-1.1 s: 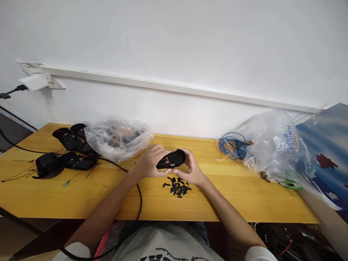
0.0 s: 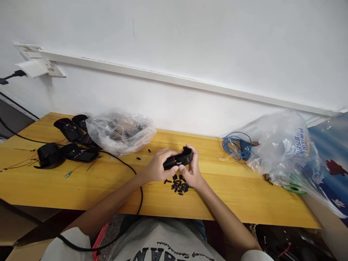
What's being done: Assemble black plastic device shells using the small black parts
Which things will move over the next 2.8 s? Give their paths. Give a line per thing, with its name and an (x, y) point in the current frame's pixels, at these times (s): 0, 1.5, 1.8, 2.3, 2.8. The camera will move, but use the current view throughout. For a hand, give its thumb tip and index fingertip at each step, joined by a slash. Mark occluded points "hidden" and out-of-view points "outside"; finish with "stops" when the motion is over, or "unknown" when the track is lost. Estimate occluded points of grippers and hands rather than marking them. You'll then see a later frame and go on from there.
left hand: (177, 166)/(180, 155) (175, 159)/(177, 152) (177, 160)/(178, 147) (174, 162)/(177, 146) (175, 162)/(175, 152)
right hand: (180, 166)/(187, 146) (178, 159)/(180, 146) (181, 158)/(182, 145) (180, 161)/(178, 149) (179, 159)/(179, 149)

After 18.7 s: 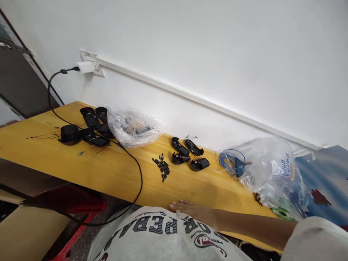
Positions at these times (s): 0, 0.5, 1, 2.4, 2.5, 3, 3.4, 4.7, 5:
black plastic device shell: hidden hidden hidden (189, 141) (190, 139) (175, 123) (158, 140) (155, 135) (155, 136)
pile of small black parts: (163, 167) (163, 167) (163, 167) (163, 167) (163, 167) (163, 167) (163, 167) (155, 169) (153, 170)
right hand: (188, 239)/(171, 212) (167, 196)/(168, 174) (164, 188)/(170, 171) (178, 158)/(179, 155) (179, 157)/(179, 155) (180, 157)/(180, 154) (171, 162)/(169, 160) (146, 168)/(142, 161) (144, 171)/(139, 167)

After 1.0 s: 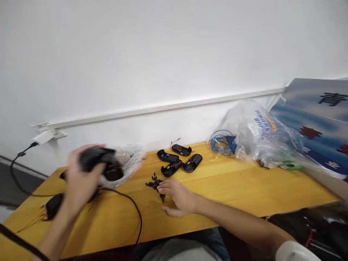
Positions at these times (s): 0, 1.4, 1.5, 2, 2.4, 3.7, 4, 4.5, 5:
black plastic device shell: hidden (172, 149) (172, 147) (149, 142) (143, 164) (140, 162) (140, 162) (142, 163) (154, 161)
pile of small black parts: (156, 185) (156, 185) (156, 185) (156, 185) (156, 185) (154, 193) (153, 195) (164, 192) (170, 195)
right hand: (163, 211)/(159, 192) (172, 169)/(172, 167) (172, 169)/(172, 166) (173, 168)/(172, 165) (165, 179)/(162, 178) (144, 198)/(138, 193) (144, 202)/(138, 201) (157, 199)/(155, 201) (163, 202)/(162, 205)

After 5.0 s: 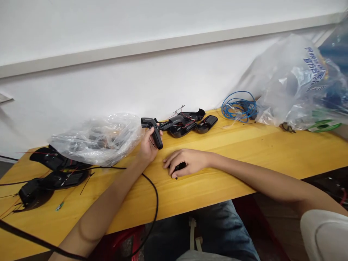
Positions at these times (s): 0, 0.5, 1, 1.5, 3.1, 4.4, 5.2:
black plastic device shell: (154, 131) (154, 133) (157, 135) (160, 137) (169, 151) (171, 145) (174, 152)
left hand: (155, 125)/(159, 125) (156, 127)/(159, 126) (159, 132)/(161, 130) (163, 136)/(163, 133) (174, 150)/(173, 136) (171, 155)/(171, 138) (174, 162)/(176, 145)
right hand: (172, 176)/(172, 180) (173, 179)/(172, 183) (172, 152)/(168, 148) (175, 143)/(173, 139) (174, 159)/(167, 139) (179, 156)/(171, 132) (179, 164)/(175, 139)

